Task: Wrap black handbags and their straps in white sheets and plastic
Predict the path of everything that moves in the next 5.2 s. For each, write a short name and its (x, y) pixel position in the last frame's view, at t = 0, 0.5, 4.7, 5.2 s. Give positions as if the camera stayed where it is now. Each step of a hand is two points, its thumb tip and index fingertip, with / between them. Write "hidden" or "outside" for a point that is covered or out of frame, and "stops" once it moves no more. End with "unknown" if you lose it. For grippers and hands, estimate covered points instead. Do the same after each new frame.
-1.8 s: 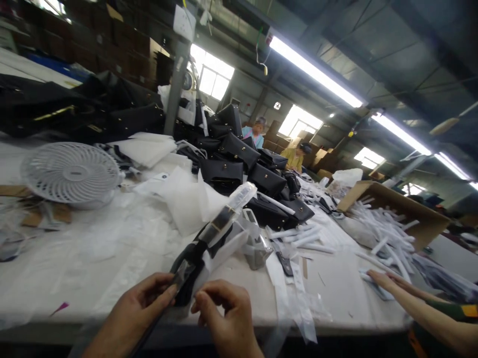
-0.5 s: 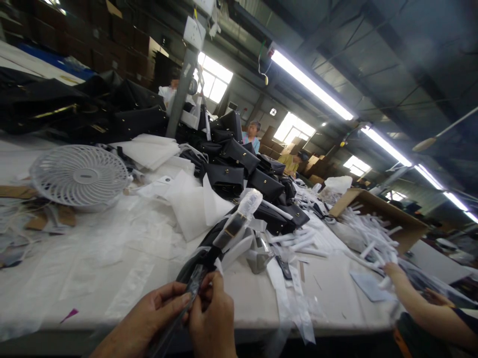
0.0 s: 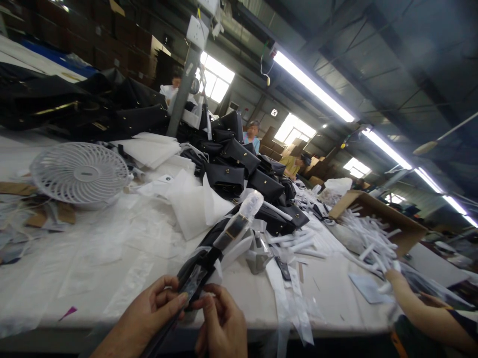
clear plastic strap sleeve: hidden hidden (278, 301) (292, 307)
left hand: (191, 290)/(181, 287) (190, 291)/(185, 301) unknown
right hand: (208, 293)/(200, 294) (189, 285)/(181, 298) (275, 266)/(277, 266) (292, 272)/(283, 266)

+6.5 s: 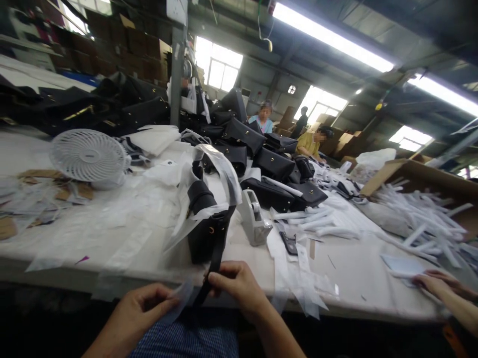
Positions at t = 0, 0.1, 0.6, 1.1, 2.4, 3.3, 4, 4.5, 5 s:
black handbag with straps and white wrapping: (207, 221) (207, 220) (209, 220) (207, 221) (204, 221) (203, 219) (202, 220) (207, 211) (210, 206)
clear plastic strap sleeve: (178, 302) (178, 302) (182, 301) (183, 304) (178, 314) (177, 316) (191, 303) (210, 274) (217, 273)
left hand: (181, 296)/(176, 305) (180, 301)/(173, 311) (185, 302)/(181, 309) (185, 306)/(182, 312) (185, 303)/(181, 307) (185, 301)/(187, 305) (196, 285)/(199, 284) (212, 248)/(210, 248) (215, 244)/(212, 244)
right hand: (209, 276)/(206, 282) (211, 269)/(205, 276) (211, 263)/(208, 274) (205, 267)/(203, 276) (204, 269)/(201, 274) (201, 269)/(199, 275) (201, 270)/(197, 278) (225, 244)/(216, 247) (223, 234)/(218, 241)

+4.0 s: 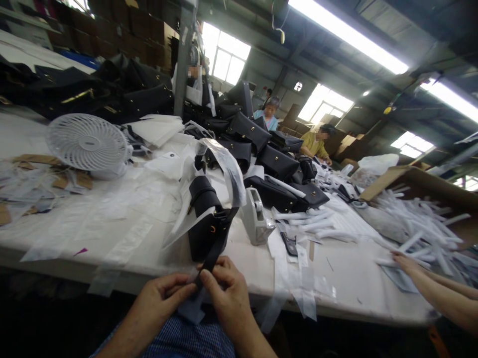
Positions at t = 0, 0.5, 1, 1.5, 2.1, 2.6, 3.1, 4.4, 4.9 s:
black handbag with straps and white wrapping: (207, 219) (212, 210) (215, 205) (210, 207) (202, 209) (199, 208) (197, 208) (198, 223) (197, 225)
clear plastic strap sleeve: (193, 303) (213, 275) (221, 274) (207, 277) (195, 278) (200, 243) (185, 283) (188, 265) (188, 265)
left hand: (199, 285)/(201, 283) (217, 248)/(214, 247) (220, 245)/(215, 243) (214, 236)/(209, 235) (202, 238)/(197, 233) (196, 259)/(206, 243) (185, 252)/(187, 244) (196, 249)/(189, 251) (196, 252)/(188, 252)
right hand: (205, 271)/(200, 278) (230, 245)/(219, 246) (228, 234)/(223, 241) (215, 238)/(212, 244) (207, 235)/(202, 245) (206, 234)/(199, 252) (204, 232)/(197, 253) (269, 217)/(268, 220) (278, 226)/(273, 230)

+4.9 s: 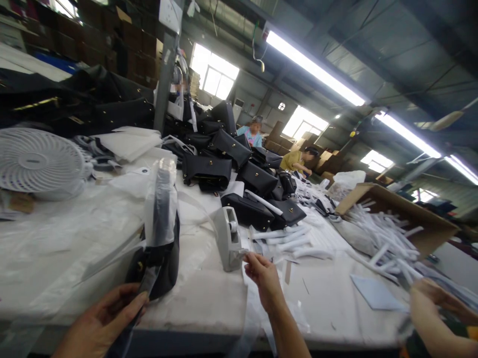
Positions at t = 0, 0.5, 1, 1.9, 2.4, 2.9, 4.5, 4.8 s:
black handbag with straps and white wrapping: (155, 257) (157, 257) (150, 242) (139, 242) (134, 246) (148, 250) (126, 257) (131, 253)
clear plastic strap sleeve: (136, 310) (131, 329) (123, 331) (111, 348) (109, 346) (127, 355) hidden (200, 303)
left hand: (145, 294)/(141, 290) (150, 290)/(147, 287) (146, 294)/(150, 289) (135, 299)/(142, 302) (136, 297)/(143, 298) (147, 310)/(158, 298) (138, 305)/(168, 258) (148, 286)/(172, 257)
right hand: (248, 252)/(245, 254) (206, 285)/(204, 292) (143, 281)/(149, 296) (129, 291)/(140, 295) (136, 286)/(118, 299) (152, 301)/(160, 280) unknown

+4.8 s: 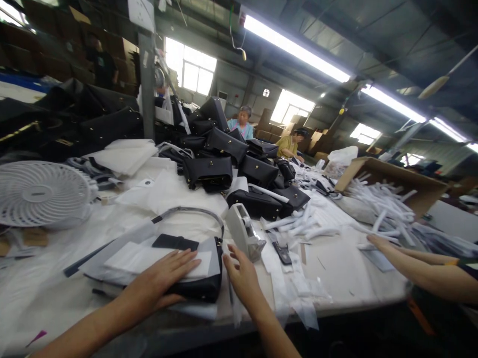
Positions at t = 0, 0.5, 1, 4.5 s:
black handbag with straps and white wrapping: (158, 266) (156, 262) (158, 261) (147, 231)
clear plastic strap sleeve: (235, 298) (226, 266) (230, 289) hidden
left hand: (180, 293)/(198, 262) (176, 293)/(200, 267) (175, 285)/(198, 266) (174, 229)/(175, 206)
right hand: (223, 258)/(221, 253) (206, 301)/(203, 271) (224, 284)/(222, 284) (197, 296)/(190, 288)

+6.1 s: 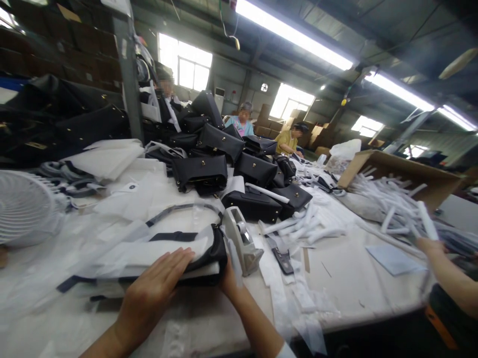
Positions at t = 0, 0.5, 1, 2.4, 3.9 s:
black handbag with straps and white wrapping: (153, 257) (155, 269) (142, 280) (146, 274) (127, 282)
clear plastic strap sleeve: (235, 261) (233, 278) (233, 278) (233, 278) hidden
left hand: (174, 278)/(191, 257) (177, 285)/(194, 266) (172, 305)/(193, 281) (175, 305)/(196, 287) unknown
right hand: (211, 251)/(212, 245) outside/(186, 349) outside/(173, 338) (201, 203)/(204, 201) (111, 308)/(85, 283)

